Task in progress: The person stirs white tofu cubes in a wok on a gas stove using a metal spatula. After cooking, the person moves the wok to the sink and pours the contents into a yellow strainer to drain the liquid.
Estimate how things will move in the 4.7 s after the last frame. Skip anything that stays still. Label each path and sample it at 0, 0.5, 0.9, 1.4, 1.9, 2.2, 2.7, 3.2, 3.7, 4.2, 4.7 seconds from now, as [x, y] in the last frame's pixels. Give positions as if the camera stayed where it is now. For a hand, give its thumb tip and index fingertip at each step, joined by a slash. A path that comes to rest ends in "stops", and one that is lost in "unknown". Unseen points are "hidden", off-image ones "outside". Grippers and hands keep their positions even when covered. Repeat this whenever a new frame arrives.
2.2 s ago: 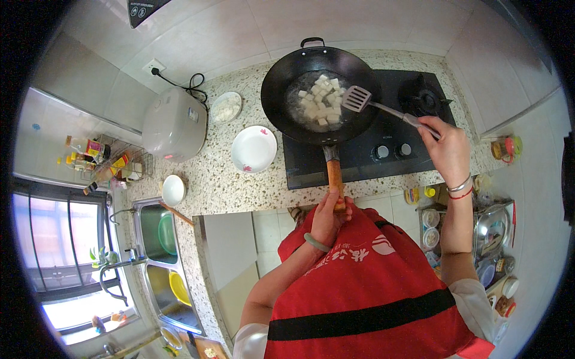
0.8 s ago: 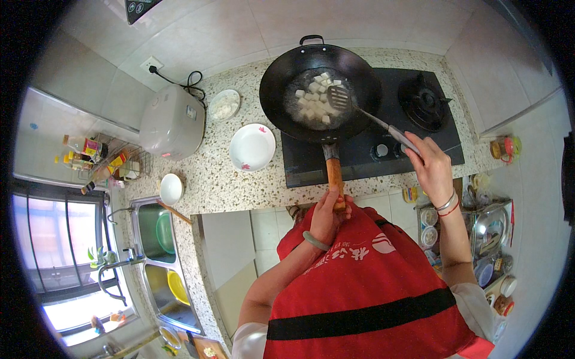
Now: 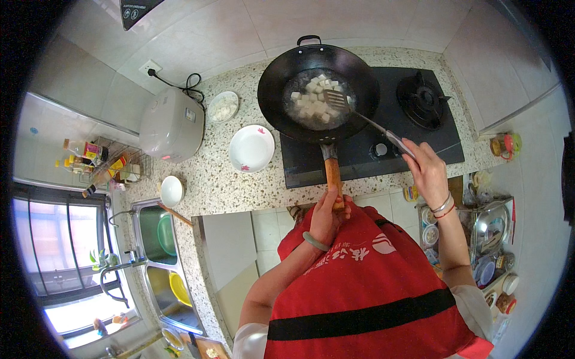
slotted metal spatula: [370, 122] [363, 134] [382, 127] [378, 113] [379, 113] [370, 118] [376, 120] [370, 114] [375, 119] [377, 119] [373, 128]
left hand: [331, 187]/[339, 197] [331, 188]/[342, 185] [331, 188]/[342, 186] [331, 188]/[340, 193] [332, 187]/[340, 193] [332, 188]/[341, 190] stops
right hand: [409, 157]/[408, 140] [400, 171]/[399, 154] [416, 155]/[417, 139] [416, 146]/[416, 130] [419, 148]/[417, 134] [416, 145]/[411, 132] [416, 147]/[413, 132] [415, 139]/[414, 124] [415, 144]/[416, 130] [417, 144]/[418, 130] [416, 151]/[416, 137]

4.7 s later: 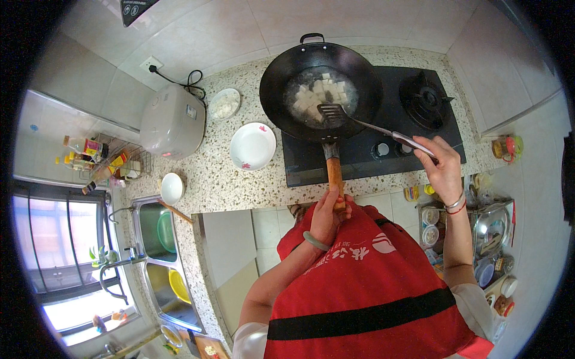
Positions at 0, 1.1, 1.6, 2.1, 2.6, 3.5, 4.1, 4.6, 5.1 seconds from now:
slotted metal spatula: [376, 128] [382, 125] [373, 119] [371, 123] [372, 123] [370, 123] [374, 127] [381, 110] [388, 108]
right hand: [419, 152]/[419, 139] [423, 149]/[423, 136] [414, 145]/[414, 132] [412, 149]/[412, 136] [413, 148]/[413, 136] [411, 147]/[411, 136] [409, 146]/[408, 138] [420, 134]/[420, 124] [415, 127]/[417, 119]

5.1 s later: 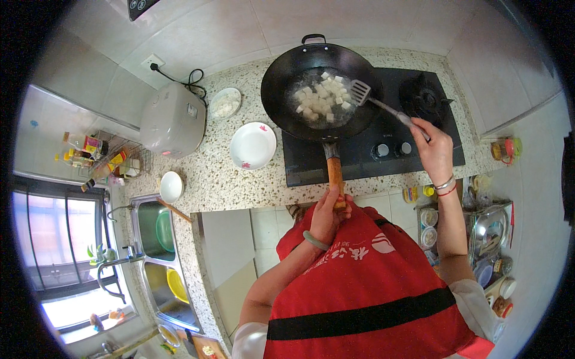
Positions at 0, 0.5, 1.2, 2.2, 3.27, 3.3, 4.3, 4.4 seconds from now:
slotted metal spatula: [388, 109] [363, 116] [392, 100] [350, 106] [355, 109] [355, 109] [372, 130] [363, 128]
left hand: [331, 188]/[342, 185] [331, 188]/[342, 186] [333, 188]/[341, 194] [333, 187]/[339, 197] [332, 187]/[342, 187] [332, 187]/[341, 188] [333, 187]/[339, 196] [333, 187]/[339, 196]
right hand: [415, 127]/[416, 120] [384, 131]/[382, 123] [420, 127]/[420, 119] [375, 123]/[371, 115] [382, 134]/[379, 125] [380, 134]/[378, 125] [399, 143]/[396, 135] [391, 142]/[386, 135]

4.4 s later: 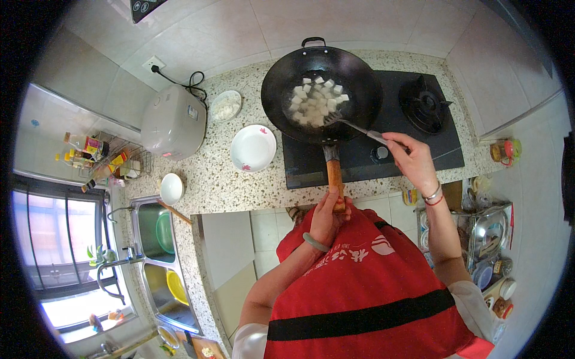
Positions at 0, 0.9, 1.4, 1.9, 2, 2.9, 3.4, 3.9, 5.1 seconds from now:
slotted metal spatula: [363, 130] [391, 115] [371, 136] [333, 115] [337, 111] [372, 111] [370, 118] [364, 125] [373, 116]
right hand: [390, 144]/[386, 137] [424, 132]/[420, 126] [412, 133]/[403, 137] [363, 124]/[353, 120] [371, 116]/[359, 114] [400, 140]/[394, 130] [402, 145]/[395, 136] [391, 153]/[384, 142] [400, 153]/[399, 140]

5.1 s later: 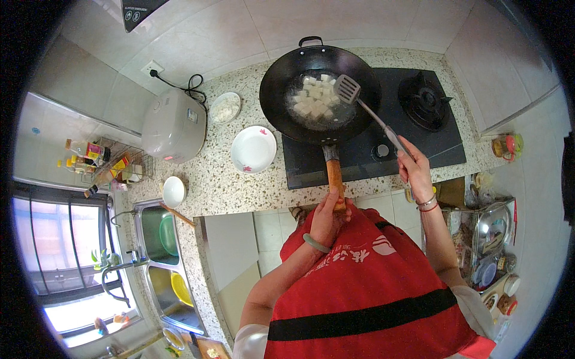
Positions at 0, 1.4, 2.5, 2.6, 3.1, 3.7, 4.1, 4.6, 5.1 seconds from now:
slotted metal spatula: [373, 115] [378, 112] [381, 113] [379, 113] [374, 123] [383, 138] [369, 156] [355, 138] [375, 111]
left hand: [331, 190]/[344, 189] [332, 189]/[340, 199] [332, 189]/[342, 197] [332, 190]/[341, 196] [331, 196]/[342, 195] [328, 217]/[334, 207] [330, 199]/[340, 194] [337, 179]/[341, 177] [336, 182]/[341, 180]
right hand: [400, 152]/[399, 138] [403, 149]/[402, 135] [402, 150]/[402, 133] [402, 150]/[402, 134] [401, 157]/[399, 139] [413, 181]/[412, 164] [414, 198]/[410, 184] [388, 166]/[381, 151] [405, 132]/[400, 119]

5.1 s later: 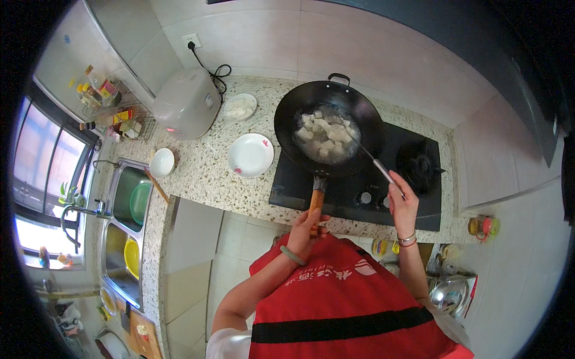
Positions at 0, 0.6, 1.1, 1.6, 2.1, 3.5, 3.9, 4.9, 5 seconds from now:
slotted metal spatula: [373, 160] [370, 159] [372, 163] [367, 181] [348, 179] [368, 163] [373, 157] [350, 168] [351, 166]
left hand: [316, 210]/[320, 210] [314, 212]/[323, 218] [312, 216]/[317, 227] [313, 216]/[323, 218] [312, 215]/[317, 225] stops
right hand: [392, 186]/[391, 174] [393, 191]/[390, 182] [397, 200]/[396, 187] [398, 225]/[396, 213] [371, 219]/[368, 207] [383, 195]/[378, 194] [385, 195]/[383, 190] [370, 199]/[368, 209] [372, 200]/[369, 210]

